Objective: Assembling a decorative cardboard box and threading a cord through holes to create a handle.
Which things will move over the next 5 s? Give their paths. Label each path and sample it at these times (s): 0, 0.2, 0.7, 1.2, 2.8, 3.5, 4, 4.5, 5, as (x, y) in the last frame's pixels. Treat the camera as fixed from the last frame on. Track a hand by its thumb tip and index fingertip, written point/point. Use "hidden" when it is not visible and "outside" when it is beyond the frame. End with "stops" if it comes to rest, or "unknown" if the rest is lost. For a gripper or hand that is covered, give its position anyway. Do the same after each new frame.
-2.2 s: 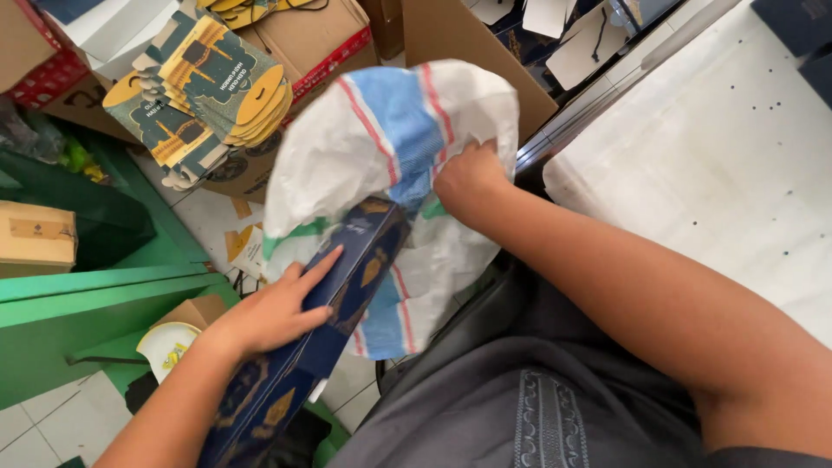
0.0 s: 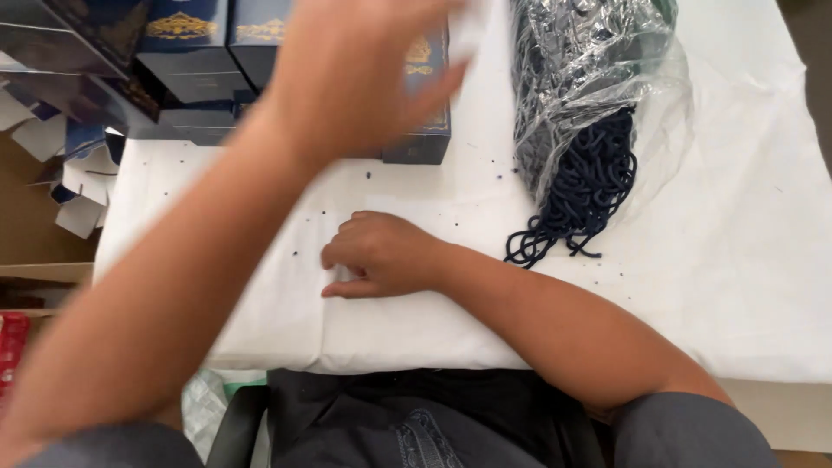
navy gift box with gold ornament: (419, 85) (419, 85) (419, 85) (470, 72) (509, 89) (483, 206) (472, 167) stops
left hand: (465, 92)/(424, 85) (388, 165)/(361, 184) (416, 176)/(416, 180) (431, 177)/(426, 184) (461, 229)/(421, 115) (456, 289)/(504, 192) (463, 224)/(488, 172) (446, 191)/(457, 176) (447, 188)/(454, 176)
right hand: (326, 292)/(336, 272) (378, 209)/(406, 220) (439, 127)/(468, 103) (454, 134)/(480, 54) unknown

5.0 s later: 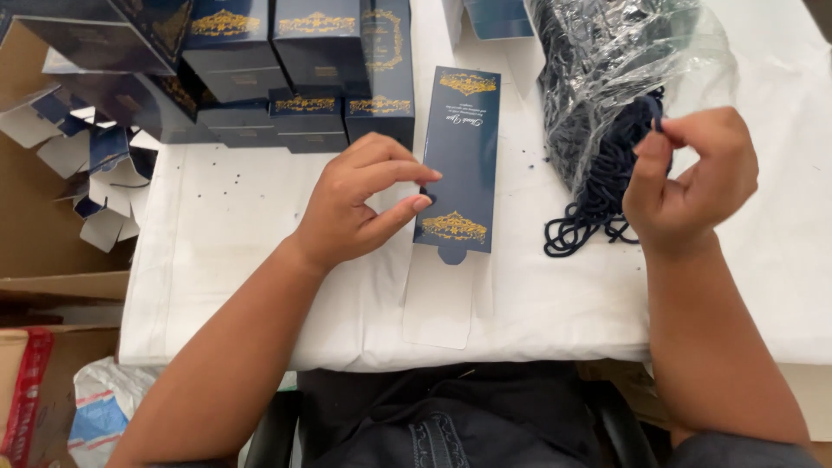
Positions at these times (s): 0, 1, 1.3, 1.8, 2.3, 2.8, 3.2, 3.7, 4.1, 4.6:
navy gift box with gold ornament: (459, 169) (459, 169) (459, 169) (460, 140) (459, 152) stops
navy handle cord: (654, 117) (510, 178) (528, 204) (541, 221) (507, 209) (510, 207) (510, 209) (513, 213) stops
left hand: (427, 193)/(435, 180) (552, 365)/(516, 328) (500, 375)/(451, 293) (482, 254)/(464, 256) (420, 241)/(440, 226) (436, 245)/(450, 230) (439, 247)/(451, 231) (450, 242)/(464, 227) (449, 245)/(464, 227) (451, 252)/(465, 228)
right hand: (660, 130)/(653, 131) (517, 129)/(519, 135) (516, 136)/(517, 141) (512, 205)/(505, 209) (481, 205)/(480, 201) (476, 215)/(482, 206) (475, 215)/(483, 211) stops

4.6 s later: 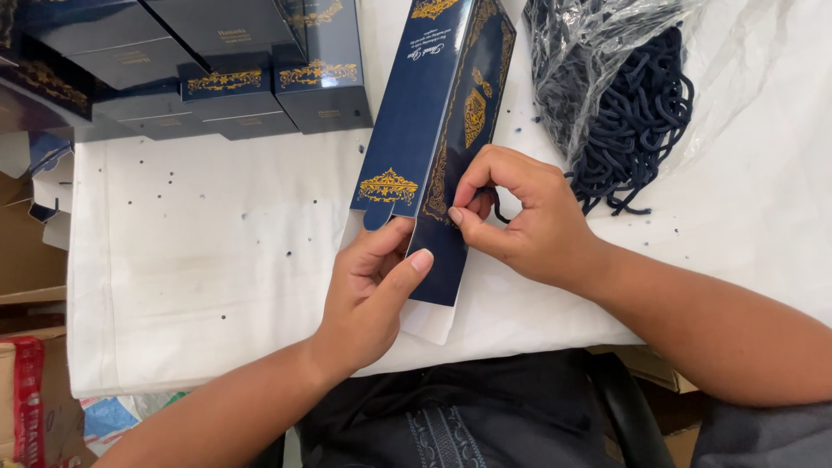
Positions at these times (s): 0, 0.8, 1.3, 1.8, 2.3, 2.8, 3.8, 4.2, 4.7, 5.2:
navy gift box with gold ornament: (433, 130) (426, 125) (433, 131) (428, 132) (423, 160) (423, 160) (417, 147) (427, 149) (424, 149) (410, 152)
navy handle cord: (494, 203) (486, 209) (484, 217) (482, 220) (509, 198) (494, 209) (437, 223) (458, 233) (450, 237) (451, 236)
left hand: (427, 250)/(442, 218) (418, 227)/(434, 220) (431, 221)/(436, 222) (431, 224)/(438, 215) (371, 306)/(401, 293) (253, 448)/(227, 467) (423, 248)/(426, 293) (430, 250)/(442, 277) (434, 257)/(436, 245) (457, 292)/(448, 241)
right hand: (455, 206)/(457, 204) (447, 214)/(450, 209) (448, 222)/(451, 219) (450, 222)/(452, 222) (484, 192)/(519, 209) (472, 217)/(485, 226) (446, 221)/(442, 219) (444, 229)/(438, 227) (446, 227)/(446, 228) (451, 227)/(459, 232)

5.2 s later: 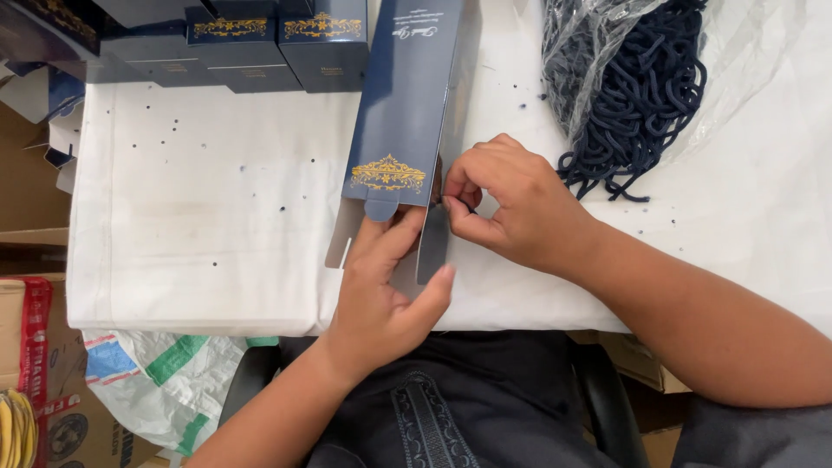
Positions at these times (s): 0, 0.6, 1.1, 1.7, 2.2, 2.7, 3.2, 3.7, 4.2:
navy gift box with gold ornament: (411, 114) (445, 116) (443, 116) (440, 117) (441, 115) (433, 114) (430, 114) (437, 112) (441, 113)
navy handle cord: (445, 204) (440, 213) (435, 217) (444, 211) (441, 216) (433, 217) (440, 210) (441, 214) (441, 218)
left hand: (443, 256)/(439, 206) (418, 220)/(417, 216) (426, 213)/(424, 211) (427, 211)/(425, 187) (425, 209)/(429, 197) (421, 207)/(420, 196) (420, 206)/(419, 195) (426, 212)/(429, 202) (427, 215)/(428, 200)
right hand: (445, 195)/(452, 200) (442, 205)/(452, 214) (439, 209)/(450, 214) (446, 202)/(454, 205) (443, 203)/(462, 213) (444, 213)/(443, 205) (446, 198)/(452, 206) (446, 197)/(453, 210) (443, 204)/(453, 210)

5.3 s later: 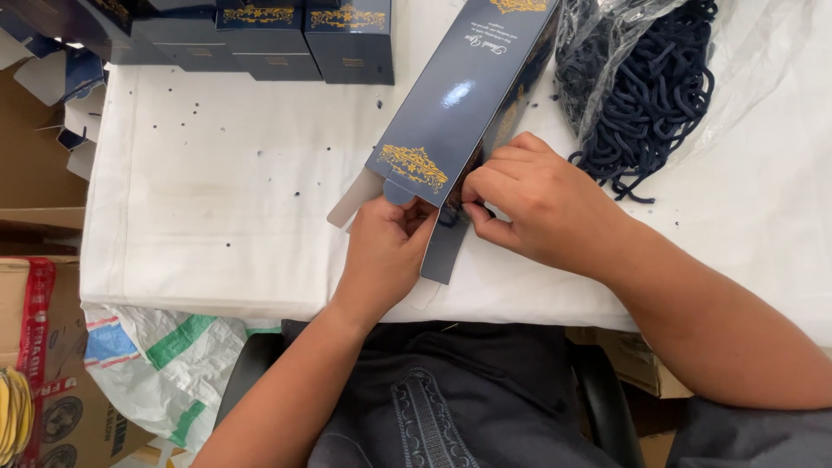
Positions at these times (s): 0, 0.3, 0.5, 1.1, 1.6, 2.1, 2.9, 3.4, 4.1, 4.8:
navy gift box with gold ornament: (463, 104) (466, 107) (464, 110) (462, 108) (468, 103) (467, 106) (434, 184) (456, 178) (432, 146) (432, 146)
navy handle cord: (462, 211) (471, 216) (472, 212) (461, 213) (466, 213) (464, 217) (465, 209) (357, 250) (410, 119) (427, 118)
left hand: (441, 209)/(452, 209) (440, 211)/(444, 226) (440, 212)/(437, 232) (437, 208)/(425, 233) (439, 216)/(435, 236) (440, 213)/(435, 229) (434, 201)/(436, 213) (250, 255)/(256, 263) (356, 52)/(380, 36) (408, 120)/(392, 27)
right hand: (469, 199)/(476, 202) (470, 202)/(478, 205) (471, 200)/(478, 204) (472, 201)/(475, 205) (473, 206)/(483, 212) (470, 218)/(476, 212) (443, 263)/(424, 156) (460, 268)/(429, 143) (414, 151)/(414, 153) (412, 114)/(437, 135)

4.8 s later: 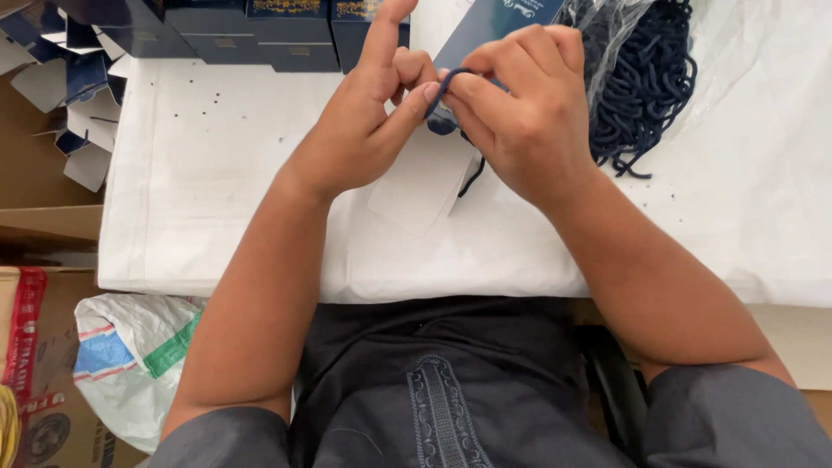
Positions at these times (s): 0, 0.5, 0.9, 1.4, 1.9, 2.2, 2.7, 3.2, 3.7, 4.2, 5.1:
navy handle cord: (452, 81) (449, 96) (445, 86) (452, 88) (465, 88) (468, 86) (459, 80) (465, 81) (464, 87) (473, 73) (475, 82)
left hand: (432, 86)/outside (448, 103)/outside (439, 83)/(410, 35) (440, 86)/(442, 18) (446, 70)/(444, 52) (450, 81)/(450, 86) (428, 69)/(430, 81) (439, 79)/(438, 88) (431, 76)/(437, 85) (445, 78)/(447, 53) (467, 94)/(454, 57)
right hand: (443, 72)/(463, 94) (459, 100)/(472, 115) (449, 97)/(460, 103) (445, 91)/(471, 91) (462, 71)/(470, 75) (467, 66)/(476, 70) (461, 73)/(475, 80) (471, 84)/(465, 75) (464, 87)/(464, 89) (470, 72)/(467, 72) (469, 79)/(471, 88)

